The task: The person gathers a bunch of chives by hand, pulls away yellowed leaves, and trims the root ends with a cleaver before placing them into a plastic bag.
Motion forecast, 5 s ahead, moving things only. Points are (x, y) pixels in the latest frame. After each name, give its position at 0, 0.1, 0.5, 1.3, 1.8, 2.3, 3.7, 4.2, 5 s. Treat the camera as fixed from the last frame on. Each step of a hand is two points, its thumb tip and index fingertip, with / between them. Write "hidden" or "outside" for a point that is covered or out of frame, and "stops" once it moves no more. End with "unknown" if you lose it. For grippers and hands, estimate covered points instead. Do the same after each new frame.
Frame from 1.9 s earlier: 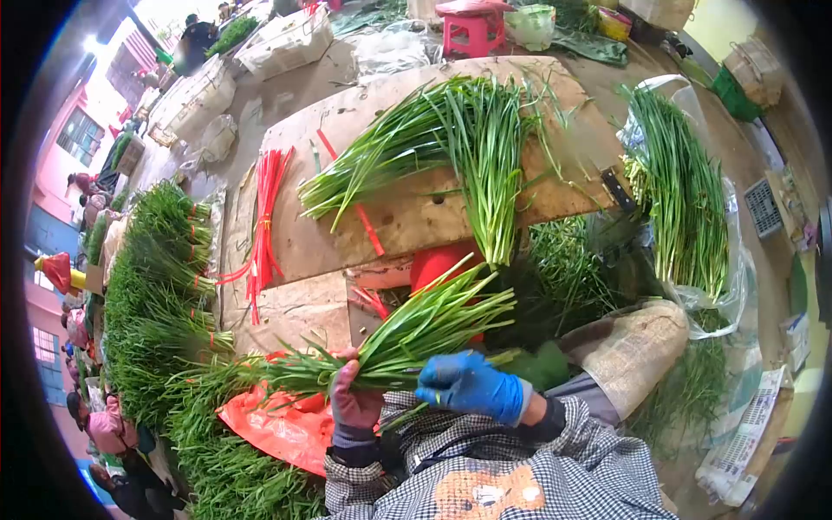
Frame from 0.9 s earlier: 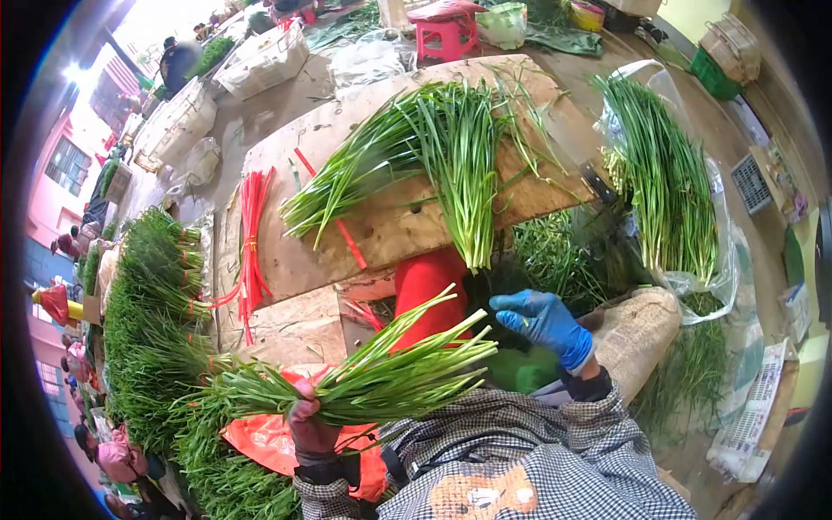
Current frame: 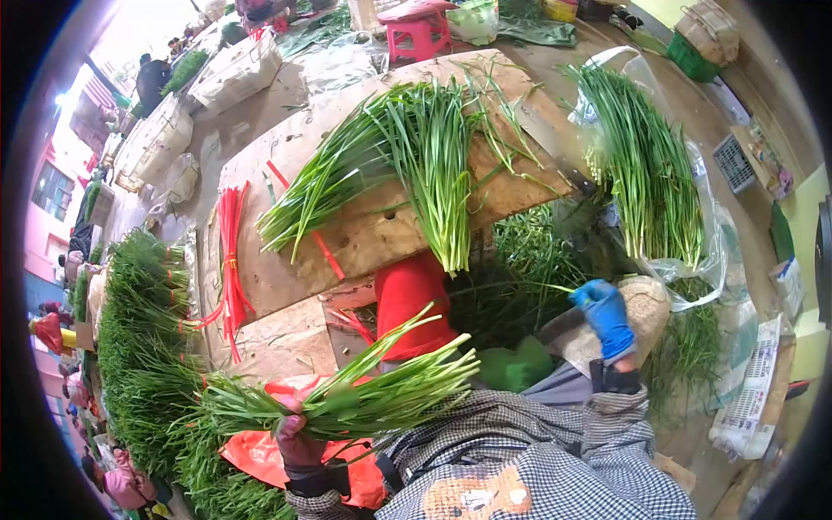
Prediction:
large bunch of green chives: (345, 403) (344, 403) (302, 386) (543, 238) (445, 242) (459, 238) (455, 231) (453, 236) (455, 241)
left hand: (297, 423)/(296, 401) (302, 416)/(307, 395) (302, 388)/(301, 351) (428, 382)/(413, 311) (459, 346)/(482, 330) (489, 358)/(486, 349) (481, 352)/(481, 341) (471, 347)/(484, 337) (454, 339)/(477, 339)
right hand: (576, 295)/(578, 296) (590, 295)/(592, 282) (382, 399)/(360, 310) (542, 224)/(524, 199) (525, 245)/(526, 235) (475, 329)/(475, 317) (469, 294)/(485, 291) (474, 286)/(484, 288) (502, 284)/(506, 291)

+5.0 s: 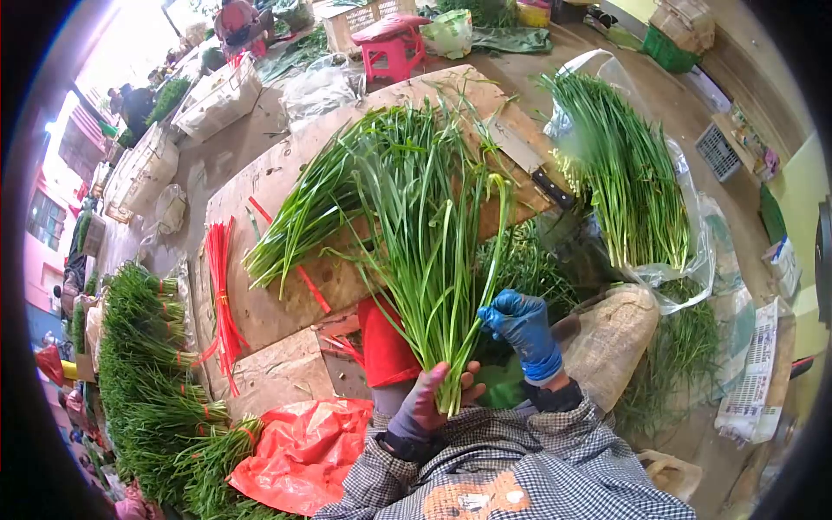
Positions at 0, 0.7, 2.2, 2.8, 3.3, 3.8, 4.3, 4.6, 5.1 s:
large bunch of green chives: (433, 270) (431, 265) (435, 270) (423, 267) (436, 278) (511, 264) (547, 264) (564, 291) (377, 69)
left hand: (438, 365)/(461, 364) (455, 373)/(462, 358) (457, 373)/(469, 358) (453, 366)/(460, 367) (473, 376)/(473, 366) (478, 392)/(443, 339) (496, 389)/(463, 327) (469, 398)/(477, 329) (267, 228)/(243, 133)
right hand: (481, 311)/(486, 317) (486, 304)/(493, 310) (507, 319)/(507, 319) (510, 344)/(517, 343) (486, 368)/(488, 350) (458, 362)/(459, 337) (491, 359)/(492, 332) (560, 321)/(568, 293) (597, 259)/(583, 248)

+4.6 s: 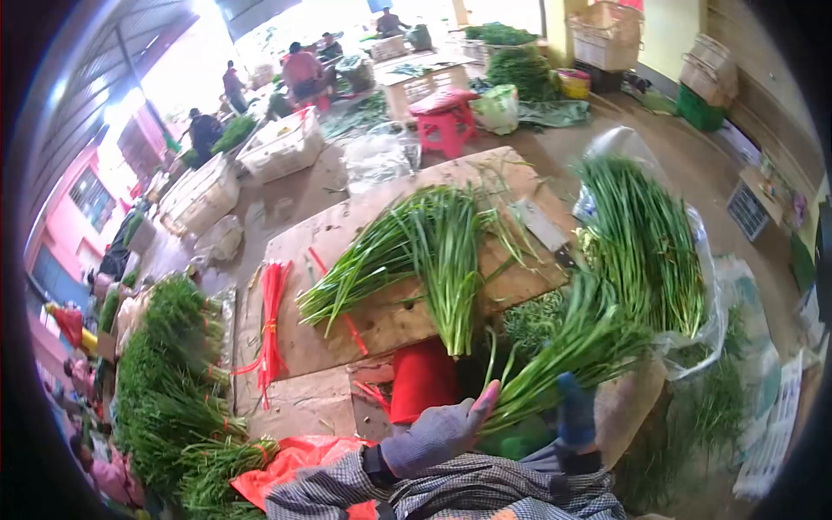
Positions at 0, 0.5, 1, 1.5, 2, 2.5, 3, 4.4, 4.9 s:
large bunch of green chives: (566, 354) (434, 176) (385, 249) (383, 256) stops
left hand: (472, 437)/(484, 377) (334, 275)/(325, 208) (339, 315)/(324, 278) (313, 306)/(309, 269) (277, 308)/(281, 305) (312, 297)/(311, 287) (328, 287)/(323, 283) (310, 288)/(312, 284) (299, 278)/(298, 266)
right hand: (559, 379)/(571, 356) (596, 326)/(587, 317) (486, 314)/(483, 304) (475, 315)/(472, 307) (476, 311)/(473, 303) (386, 298)/(384, 288) (397, 304)/(394, 295) (394, 302)/(391, 291) (372, 280)/(366, 271)

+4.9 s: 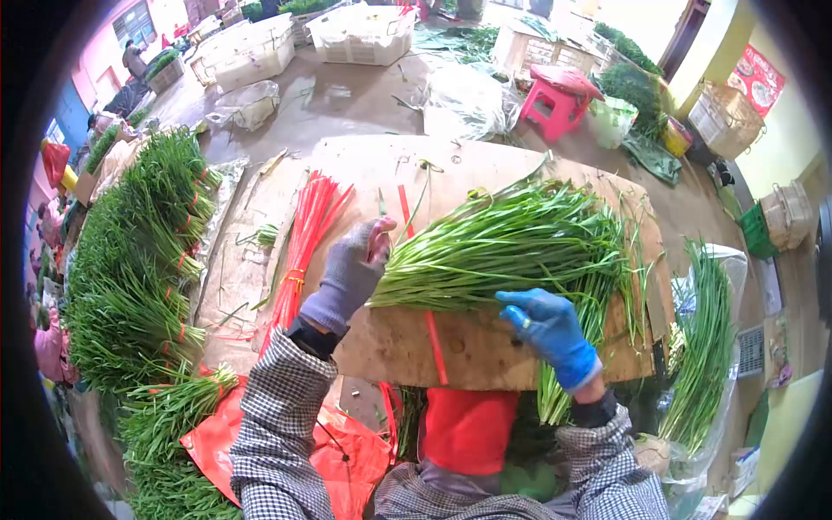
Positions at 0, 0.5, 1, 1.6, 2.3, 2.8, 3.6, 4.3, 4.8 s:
left hand: (384, 242)/(391, 224) (409, 285)/(417, 249) (412, 292)/(406, 240) (399, 292)/(395, 244) (415, 285)/(418, 246) (422, 283)/(422, 268) (391, 271)/(395, 252) (416, 294)/(418, 248) (418, 297)/(416, 247)
right hand: (513, 311)/(507, 291) (498, 271)/(496, 253) (492, 264)/(494, 258) (518, 246)/(519, 245) (531, 231)/(531, 226) (534, 227)/(533, 223) (504, 268)/(503, 255) (486, 269)/(485, 259) (518, 270)/(520, 263)

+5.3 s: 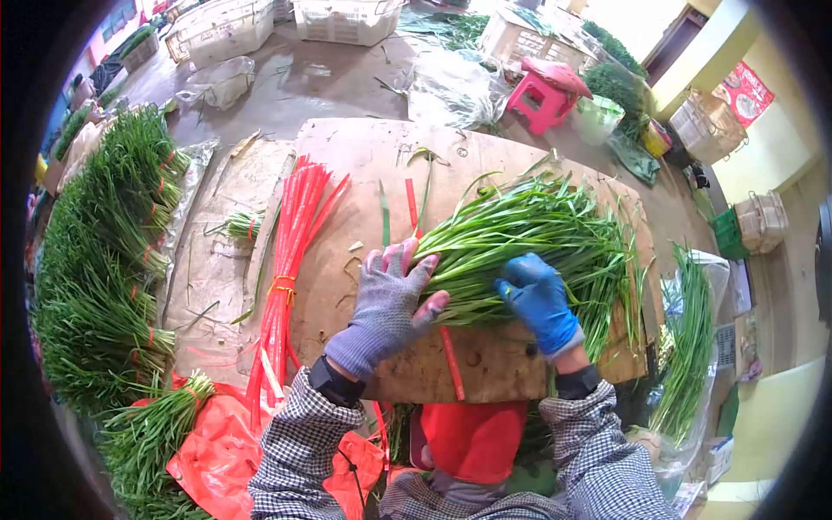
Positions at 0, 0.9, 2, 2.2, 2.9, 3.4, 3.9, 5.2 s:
left hand: (443, 303)/(431, 255) (438, 297)/(432, 255) (432, 278)/(431, 251) (430, 279)/(428, 249) (435, 364)/(442, 348) (431, 366)/(442, 346) (434, 367)/(442, 348) outside/(562, 502)
right hand: (500, 284)/(507, 273) (569, 269)/(570, 267) (557, 394)/(554, 399) (471, 459)/(473, 448) (498, 400)/(500, 393) (490, 317)/(498, 314) (462, 320)/(475, 312) (518, 486)/(522, 458)

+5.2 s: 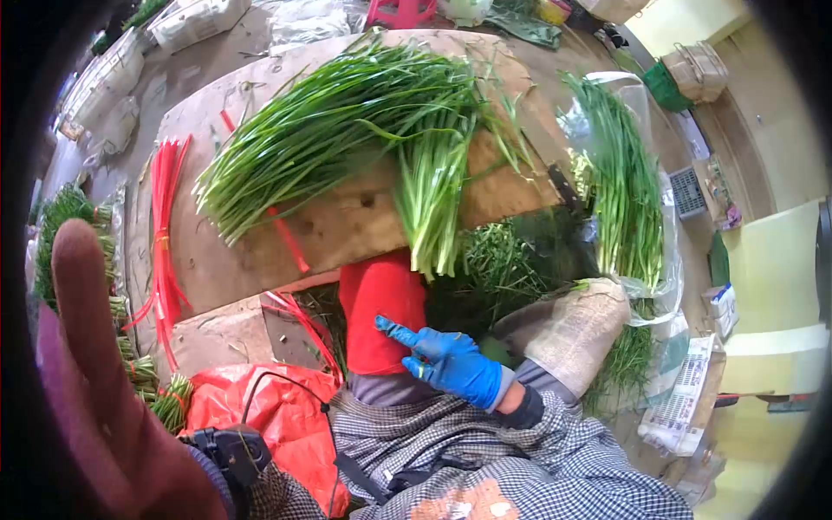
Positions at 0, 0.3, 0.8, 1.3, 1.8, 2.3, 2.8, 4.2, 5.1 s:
few thin, yellowed chive stalks: (507, 120) (507, 120) (507, 120) (507, 120) (510, 121) (541, 136) (496, 170) (510, 200) (512, 213)
left hand: (167, 331)/(144, 258) (129, 253)/(130, 183) (168, 225)/(180, 162) (207, 185)/(225, 132) (352, 209)/(333, 146) (544, 216)/(532, 208) (543, 159)/(550, 168) (549, 246)/(547, 247) (537, 271)/(532, 262)
right hand: (409, 362)/(384, 320) (437, 353)/(421, 322) (538, 190)/(545, 170) (526, 178)/(528, 153) (521, 167)/(528, 146) (575, 189)/(572, 186) (527, 314)/(527, 302) (556, 289)/(544, 289) (549, 286)/(540, 298)

